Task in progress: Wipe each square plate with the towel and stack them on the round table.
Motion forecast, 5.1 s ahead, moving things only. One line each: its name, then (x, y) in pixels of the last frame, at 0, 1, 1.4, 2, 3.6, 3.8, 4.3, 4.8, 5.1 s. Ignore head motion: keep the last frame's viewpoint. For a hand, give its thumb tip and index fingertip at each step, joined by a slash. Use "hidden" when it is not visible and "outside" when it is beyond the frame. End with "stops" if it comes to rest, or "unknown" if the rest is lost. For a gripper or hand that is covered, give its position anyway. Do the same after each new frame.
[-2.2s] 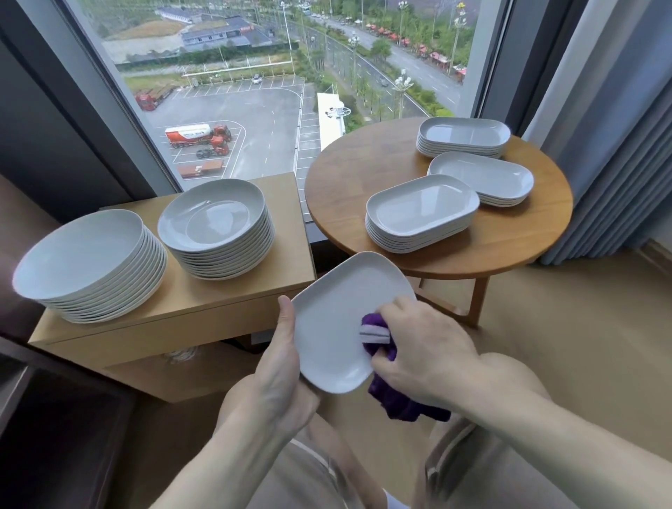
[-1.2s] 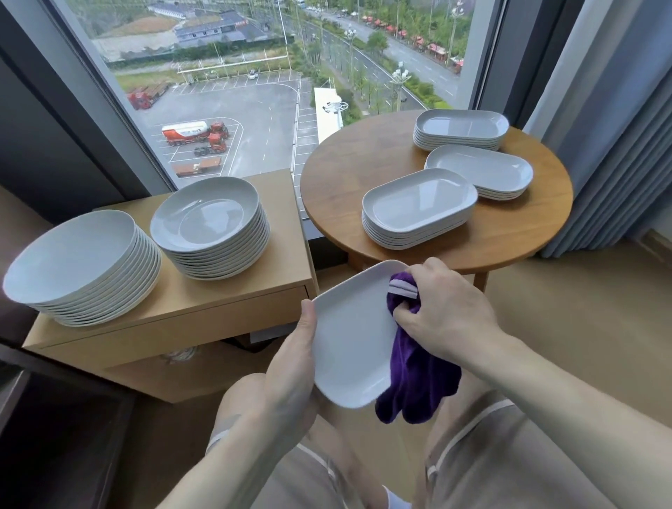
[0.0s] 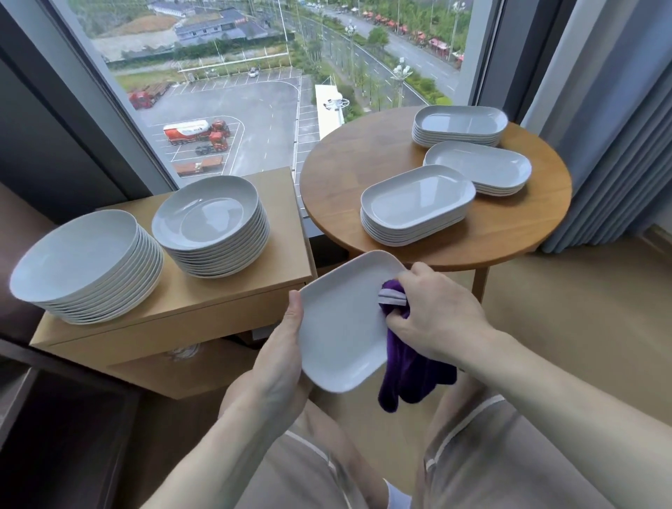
purple towel: (410, 357) (484, 277) (504, 259) (511, 250) (540, 230) (535, 234) (528, 237) (454, 262) (412, 318)
white rounded rectangular plate: (350, 320) (403, 202) (417, 188) (430, 188) (421, 193) stops
white rounded rectangular plate: (479, 164) (479, 164) (479, 164) (479, 164) (481, 159) (486, 148) (465, 130) (380, 225) (354, 278)
left hand: (298, 291)/(336, 295) (345, 173)/(356, 188) (367, 163)/(375, 174) (379, 184)/(380, 183) (424, 158)/(433, 151) (436, 144)/(445, 134) (415, 156)/(423, 140) (351, 265)/(358, 227) (346, 327)/(353, 265)
right hand: (386, 305)/(400, 298) (488, 224)/(489, 223) (517, 205)/(516, 205) (527, 196)/(527, 197) (556, 187)/(557, 190) (556, 188)/(555, 188) (543, 190)/(542, 185) (478, 216)/(501, 203) (392, 272)/(369, 226)

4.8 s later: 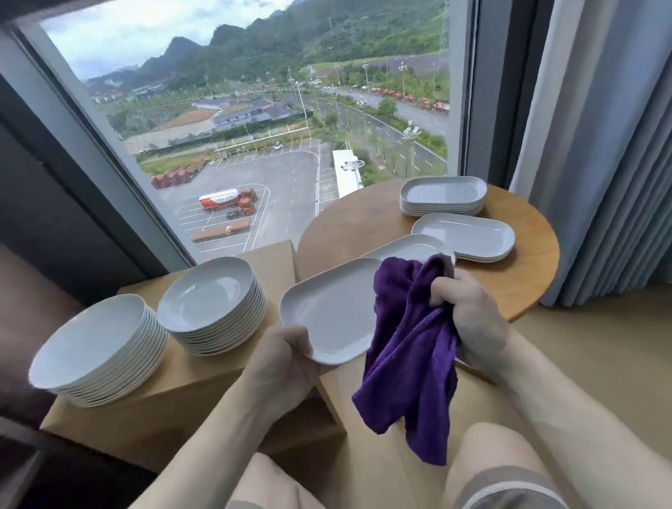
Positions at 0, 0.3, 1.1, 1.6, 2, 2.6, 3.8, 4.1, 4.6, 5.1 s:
purple towel: (410, 352) (371, 412) (396, 417) (330, 420) (326, 447) (409, 450) outside (383, 454) outside (344, 505)
white rounded rectangular plate: (346, 310) (312, 371) (300, 408) (324, 412) (311, 409) (318, 433) (336, 419) (311, 421) (327, 420) (314, 428)
left hand: (316, 353)/(332, 309) (307, 422)/(323, 350) (280, 479)/(310, 384) (308, 480)/(320, 388) (282, 390)/(323, 402) (281, 386)/(326, 383) (299, 396)/(340, 410) (269, 384)/(313, 382) (282, 387)/(320, 435) (277, 402)/(328, 413)
right hand: (428, 305)/(449, 292) (348, 363)/(331, 315) (379, 377)/(366, 348) (315, 433)/(305, 386) (303, 469)/(278, 441) (377, 372)/(360, 354) (323, 422)/(321, 404) (372, 371)/(380, 367) (283, 493)/(286, 469) (318, 402)/(323, 386)

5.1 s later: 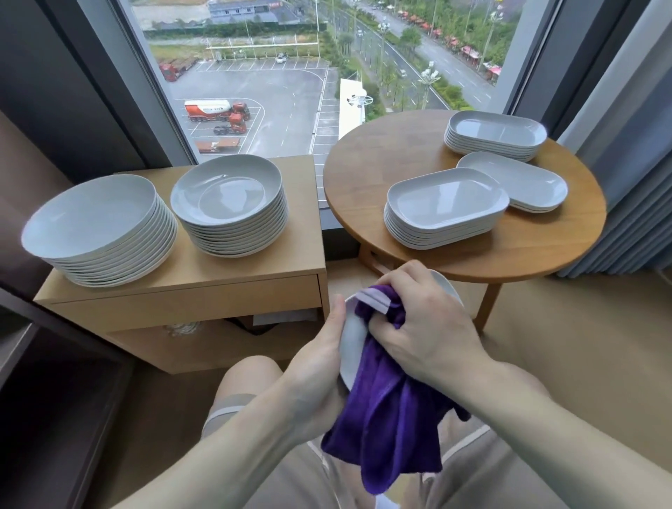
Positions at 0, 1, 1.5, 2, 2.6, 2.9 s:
purple towel: (388, 404) (368, 417) (436, 369) (392, 408) (446, 361) (501, 302)
white rounded rectangular plate: (394, 327) (412, 326) (381, 330) (371, 322) (476, 274) (473, 246)
left hand: (345, 298)/(385, 320) (336, 298)/(364, 330) (335, 288)/(361, 290) (315, 295)/(338, 297) (394, 263)/(424, 271) (391, 212)/(412, 213)
right hand: (370, 309)/(373, 296) (353, 337)/(350, 327) (425, 288)/(434, 297) (363, 351)/(370, 348) (429, 276)/(421, 268) (515, 233)/(517, 241)

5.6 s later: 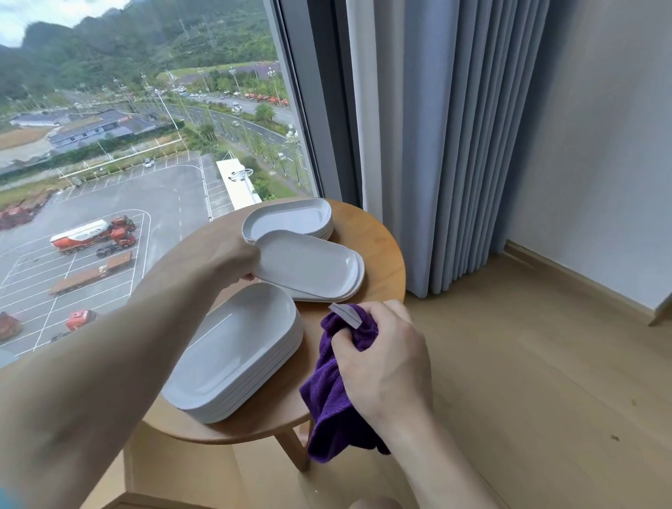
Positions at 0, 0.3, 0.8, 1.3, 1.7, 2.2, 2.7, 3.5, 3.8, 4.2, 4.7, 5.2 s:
purple towel: (336, 394) (333, 403) (242, 459) outside outside outside outside outside outside outside outside outside
white rounded rectangular plate: (307, 263) (296, 248) (164, 387) outside outside outside outside outside outside outside outside outside
left hand: (249, 256)/(247, 261) (242, 257)/(256, 252) (82, 505)/(130, 395) outside outside outside outside outside outside outside outside outside
right hand: (343, 322)/(343, 326) (341, 325)/(341, 328) (258, 395)/(228, 363) outside outside outside outside outside outside outside outside outside

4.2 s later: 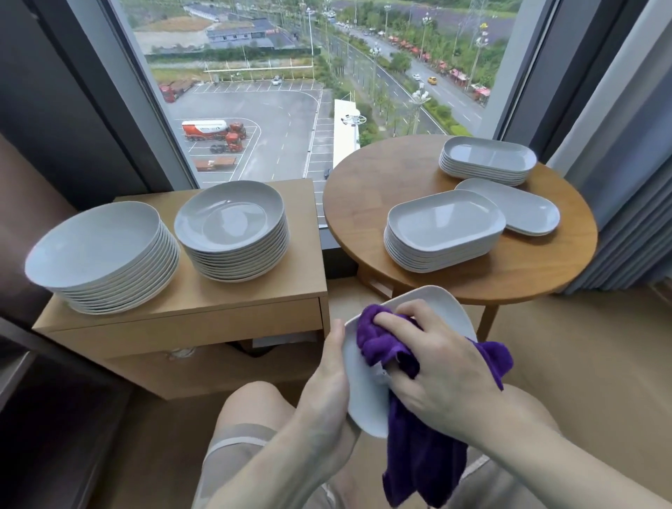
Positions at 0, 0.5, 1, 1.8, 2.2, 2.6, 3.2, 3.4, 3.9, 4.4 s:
purple towel: (420, 425) (429, 407) (392, 425) (390, 430) (389, 430) (439, 373) (383, 435) (406, 421) (403, 386) (389, 417)
white rounded rectangular plate: (404, 355) (360, 331) (415, 344) (369, 336) (419, 345) (387, 345) (417, 339) (410, 347) (369, 326) (409, 344)
left hand: (342, 320)/(385, 332) (302, 297)/(347, 303) (354, 322)/(403, 350) (312, 304)/(353, 318) (352, 320)/(397, 346) (338, 306)/(378, 317) (356, 327)/(395, 348) (355, 323)/(388, 328) (325, 305)/(356, 304) (362, 330)/(392, 333)
right hand: (381, 362)/(371, 319) (395, 351)/(396, 341) (367, 389)/(352, 344) (362, 391)/(358, 372) (366, 380)/(353, 338) (417, 312)/(427, 294) (358, 402)/(357, 350) (376, 358)/(382, 322) (377, 362)/(386, 344) (367, 376)/(362, 342)

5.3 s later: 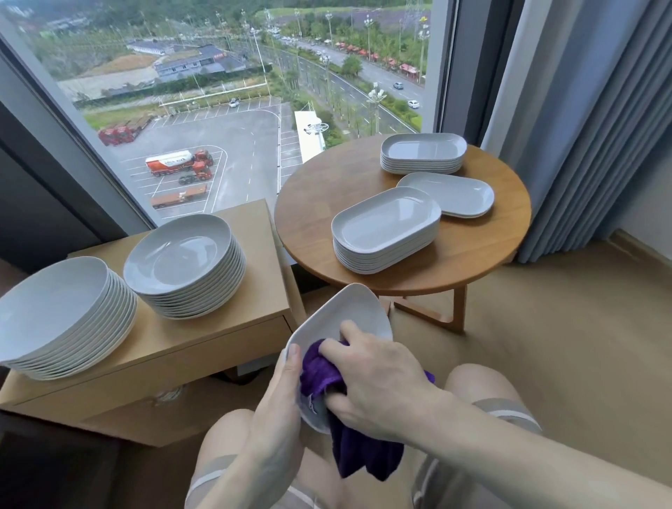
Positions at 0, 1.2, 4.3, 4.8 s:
purple towel: (352, 425) (455, 300) (513, 254) (501, 269)
white rounded rectangular plate: (338, 346) (383, 214) (386, 221) (386, 221)
white rounded rectangular plate: (447, 193) (447, 193) (451, 190) (467, 150)
left hand: (297, 343)/(322, 336) (342, 198)/(340, 208) (397, 189)/(400, 177) (424, 143)/(431, 143)
right hand: (316, 382)/(331, 361) (448, 241)/(455, 235) (526, 201)/(531, 202) (512, 208)/(515, 208)

